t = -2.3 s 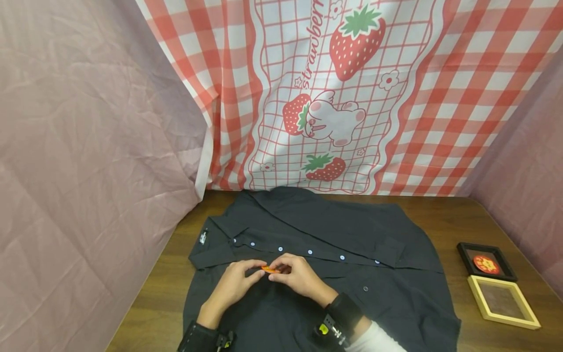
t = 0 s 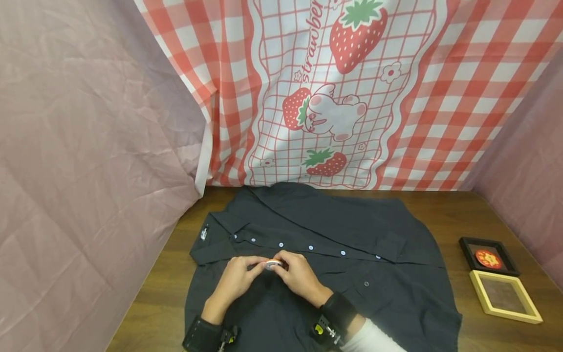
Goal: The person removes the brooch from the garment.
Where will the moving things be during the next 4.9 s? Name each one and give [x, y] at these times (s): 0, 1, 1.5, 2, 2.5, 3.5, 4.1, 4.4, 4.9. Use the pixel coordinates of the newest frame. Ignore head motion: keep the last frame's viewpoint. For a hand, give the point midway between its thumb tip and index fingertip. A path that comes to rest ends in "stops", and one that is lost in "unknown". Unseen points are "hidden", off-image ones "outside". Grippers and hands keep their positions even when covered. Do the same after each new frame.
round orange brooch: [274, 263] [273, 263] [274, 262] [273, 262] [272, 261] [277, 266] [279, 264] [281, 263] [286, 260]

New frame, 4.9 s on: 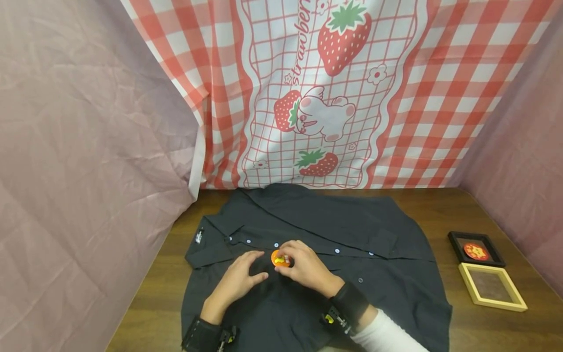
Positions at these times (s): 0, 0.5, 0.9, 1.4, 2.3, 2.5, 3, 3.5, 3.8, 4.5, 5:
round orange brooch: [281, 259] [288, 257] [292, 258] [299, 257] [312, 250] [316, 247] [325, 244] [332, 243] [335, 242] [347, 241] [357, 241]
right hand: [281, 262] [288, 260] [292, 261] [299, 260] [312, 253] [316, 250] [324, 246] [331, 245] [334, 244] [347, 244] [357, 243]

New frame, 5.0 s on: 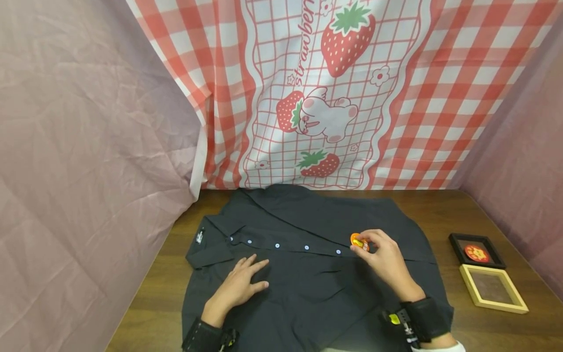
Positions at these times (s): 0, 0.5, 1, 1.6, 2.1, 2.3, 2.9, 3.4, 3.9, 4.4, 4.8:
round orange brooch: [359, 242] [371, 242] [379, 244] [387, 245] [394, 244] [399, 243] [410, 243] [420, 244] [430, 245] [437, 249] [448, 256]
right hand: [359, 244] [370, 243] [379, 244] [387, 246] [394, 244] [398, 243] [409, 242] [418, 242] [427, 243] [434, 247] [446, 254]

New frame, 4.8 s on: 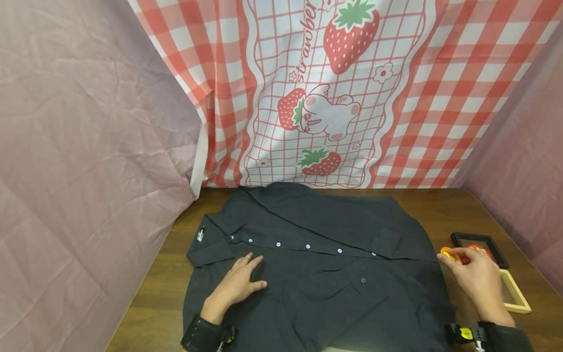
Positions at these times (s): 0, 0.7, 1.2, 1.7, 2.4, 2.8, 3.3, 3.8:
round orange brooch: [450, 255] [467, 261] [478, 264] [488, 271] [488, 280] [488, 279] [488, 278] hidden
right hand: [448, 254] [465, 258] [476, 261] [486, 269] [487, 282] stops

